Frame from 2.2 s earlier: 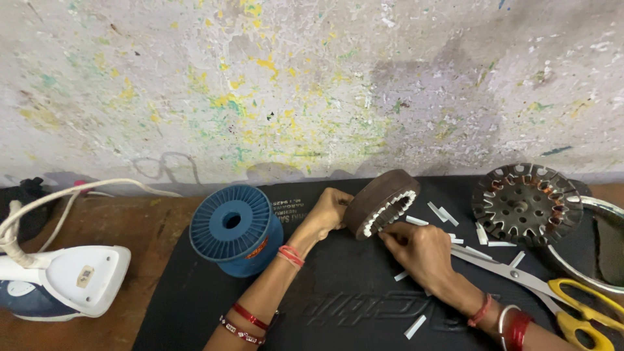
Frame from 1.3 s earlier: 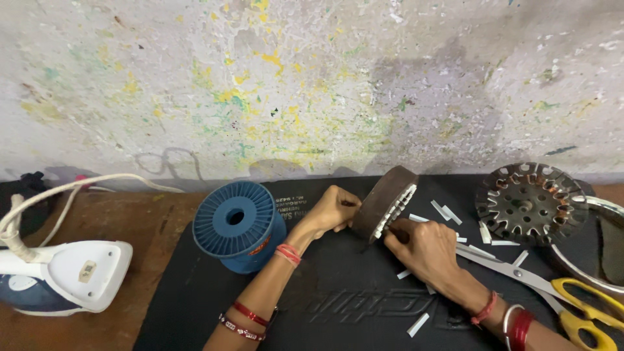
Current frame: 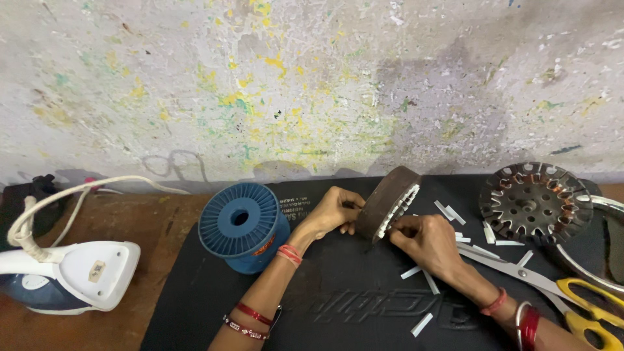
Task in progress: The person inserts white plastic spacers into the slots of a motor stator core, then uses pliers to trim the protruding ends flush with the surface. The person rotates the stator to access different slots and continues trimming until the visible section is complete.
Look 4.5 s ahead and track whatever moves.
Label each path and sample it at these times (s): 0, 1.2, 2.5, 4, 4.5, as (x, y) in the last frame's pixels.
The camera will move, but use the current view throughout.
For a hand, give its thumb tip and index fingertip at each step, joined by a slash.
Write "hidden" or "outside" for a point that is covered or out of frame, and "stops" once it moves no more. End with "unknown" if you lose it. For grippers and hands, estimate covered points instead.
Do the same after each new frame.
left hand: (362, 215)/(367, 214) (362, 211)/(363, 217) (364, 214)/(366, 221) (363, 254)/(365, 202) (380, 235)/(366, 212)

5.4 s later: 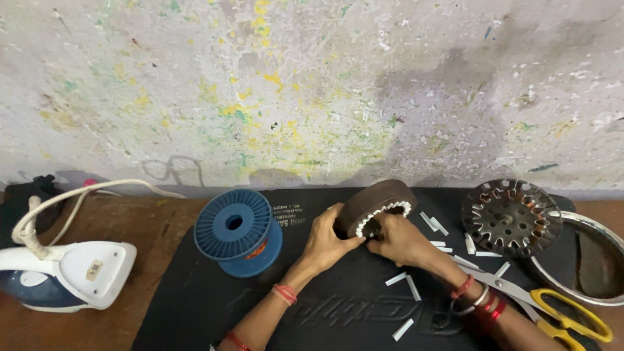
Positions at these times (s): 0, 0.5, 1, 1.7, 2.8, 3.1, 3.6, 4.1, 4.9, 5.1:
left hand: (363, 237)/(349, 206) (363, 236)/(353, 211) (362, 236)/(352, 212) (363, 238)/(351, 210) (358, 238)/(349, 205) (360, 235)/(350, 204) (367, 233)/(353, 205) (364, 222)/(362, 201) (367, 227)/(359, 217) (367, 227)/(359, 216)
right hand: (371, 245)/(372, 228) (379, 242)/(381, 224) (371, 243)/(376, 236) (374, 237)/(376, 238) (375, 241)/(383, 230) (372, 239)/(376, 214) (367, 238)/(377, 215) (367, 241)/(374, 237) stops

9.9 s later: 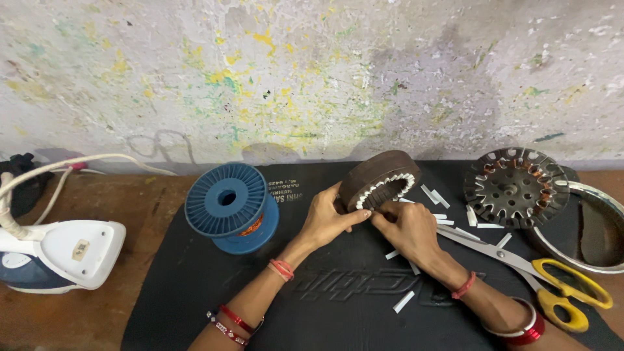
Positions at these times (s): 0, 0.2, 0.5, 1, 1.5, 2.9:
left hand: (368, 213)/(363, 189) (368, 211)/(362, 192) (367, 212)/(362, 197) (362, 213)/(360, 190) (364, 212)/(362, 191) (367, 216)/(354, 180)
right hand: (374, 215)/(379, 216) (370, 216)/(380, 215) (370, 215)/(381, 213) (374, 218)/(384, 213) (375, 214)/(386, 202) (379, 225)/(375, 195)

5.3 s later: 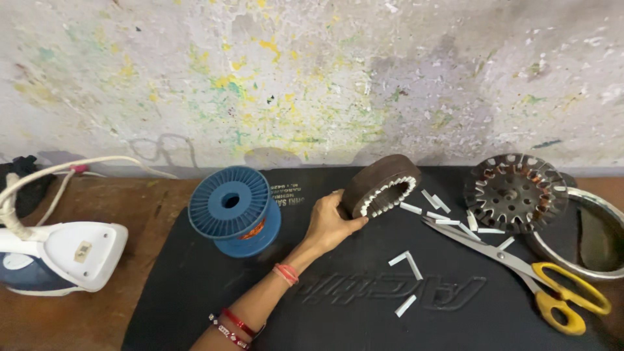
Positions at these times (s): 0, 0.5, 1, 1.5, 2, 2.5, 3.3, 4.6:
thin metal hand tool: hidden (402, 226) (389, 229) (405, 205) (390, 229) stops
left hand: (365, 218)/(358, 204) (364, 217)/(360, 199) (363, 220)/(358, 196) (365, 220)/(360, 198) (365, 220)/(359, 196) (364, 218)/(360, 195) (366, 221)/(361, 191) (367, 222)/(359, 197)

